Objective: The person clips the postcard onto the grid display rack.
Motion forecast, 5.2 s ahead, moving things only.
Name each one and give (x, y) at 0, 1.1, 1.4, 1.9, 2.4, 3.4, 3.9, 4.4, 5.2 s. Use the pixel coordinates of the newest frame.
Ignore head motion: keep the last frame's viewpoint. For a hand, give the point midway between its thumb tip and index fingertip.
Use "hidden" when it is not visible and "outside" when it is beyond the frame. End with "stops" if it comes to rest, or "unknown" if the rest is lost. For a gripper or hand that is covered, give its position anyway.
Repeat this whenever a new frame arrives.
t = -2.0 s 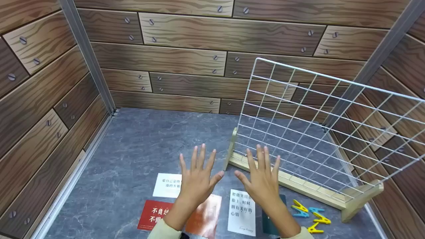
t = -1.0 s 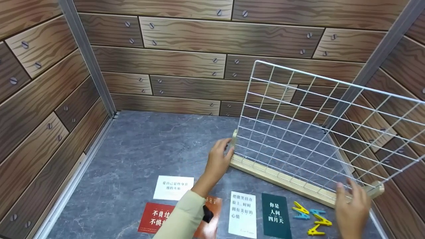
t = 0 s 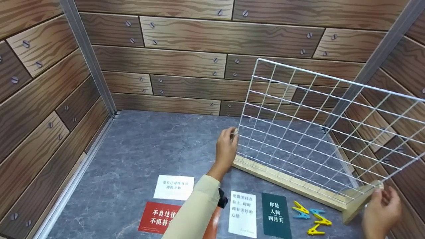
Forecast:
white wire grid rack with wooden base: (312, 135) (307, 135) (304, 135) (296, 132) (286, 130) (270, 130) (266, 128) stops
left hand: (242, 135) (238, 137) (235, 137) (228, 139) (219, 141) (205, 145) (201, 146) stops
right hand: (385, 189) (378, 184) (374, 181) (365, 174) (353, 169) (335, 159) (331, 158) (329, 158) (330, 161)

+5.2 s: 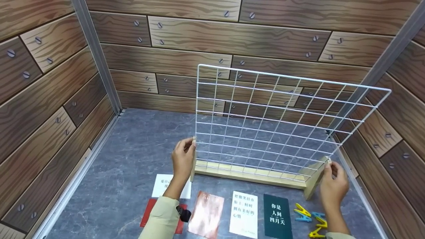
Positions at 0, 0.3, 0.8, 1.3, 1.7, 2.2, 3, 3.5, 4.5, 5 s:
left hand: (201, 144) (201, 144) (201, 143) (201, 144) (197, 147) (212, 163) (265, 188) (271, 194) (274, 199) (273, 198)
right hand: (333, 165) (333, 164) (333, 163) (332, 162) (333, 164) (324, 180) (305, 207) (302, 210) (296, 208) (295, 208)

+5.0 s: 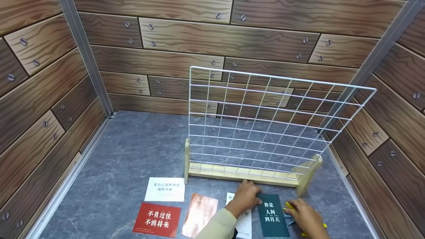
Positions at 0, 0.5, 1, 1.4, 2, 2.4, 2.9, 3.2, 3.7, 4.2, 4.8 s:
dark green postcard: (272, 215) (274, 213) (268, 212) (266, 208) (257, 203) (246, 192) (234, 172) (230, 164) (223, 145) (218, 127) (215, 109)
yellow clothespin: (290, 206) (293, 201) (295, 196) (295, 193) (293, 188) (287, 180) (273, 169) (267, 164) (257, 151) (246, 134) (242, 116)
left hand: (266, 198) (269, 197) (267, 190) (263, 186) (251, 180) (241, 173) (230, 156) (226, 149) (220, 132) (214, 114) (211, 96)
right hand: (288, 207) (294, 200) (296, 197) (297, 194) (296, 185) (289, 180) (276, 171) (270, 164) (261, 151) (251, 135) (247, 117)

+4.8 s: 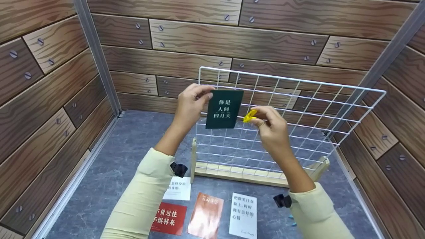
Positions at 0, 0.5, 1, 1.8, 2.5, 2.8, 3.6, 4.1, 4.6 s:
yellow clothespin: (250, 116) (250, 106) (247, 104) (245, 93) (232, 77) stops
left hand: (220, 96) (221, 91) stops
right hand: (255, 118) (256, 108) (254, 105) (250, 95) (237, 79) stops

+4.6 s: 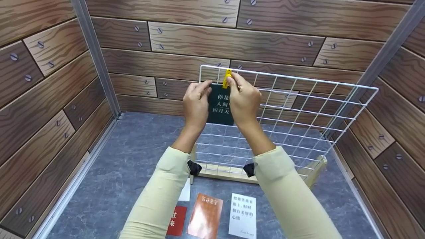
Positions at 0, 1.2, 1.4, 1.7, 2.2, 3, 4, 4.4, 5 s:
left hand: (218, 89) (212, 122) (216, 140) (226, 165) (240, 187) (240, 199) (241, 197) (241, 197) (242, 193)
right hand: (235, 80) (258, 121) (266, 138) (279, 160) (298, 190) (297, 217) (293, 222) (290, 221) (289, 216)

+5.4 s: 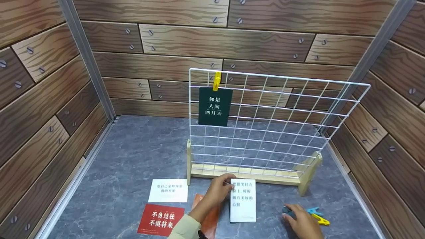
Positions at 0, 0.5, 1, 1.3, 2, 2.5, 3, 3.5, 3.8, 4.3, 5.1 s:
white portrait postcard with four text lines: (243, 200) (247, 196) (246, 194) (248, 190) (256, 169) (262, 153) (263, 143) (266, 130) (268, 120) (267, 110) (266, 108)
blue clothespin: (290, 214) (290, 211) (280, 197) (274, 184) (274, 162) (277, 148) (279, 138) (281, 128) (281, 122) (280, 112) (281, 97)
left hand: (240, 183) (242, 180) (245, 177) (246, 174) (253, 155) (257, 142) (259, 132) (260, 119) (262, 110) (260, 99) (261, 95)
right hand: (286, 212) (286, 207) (280, 192) (277, 180) (280, 160) (282, 147) (285, 137) (287, 128) (288, 122) (286, 112) (289, 96)

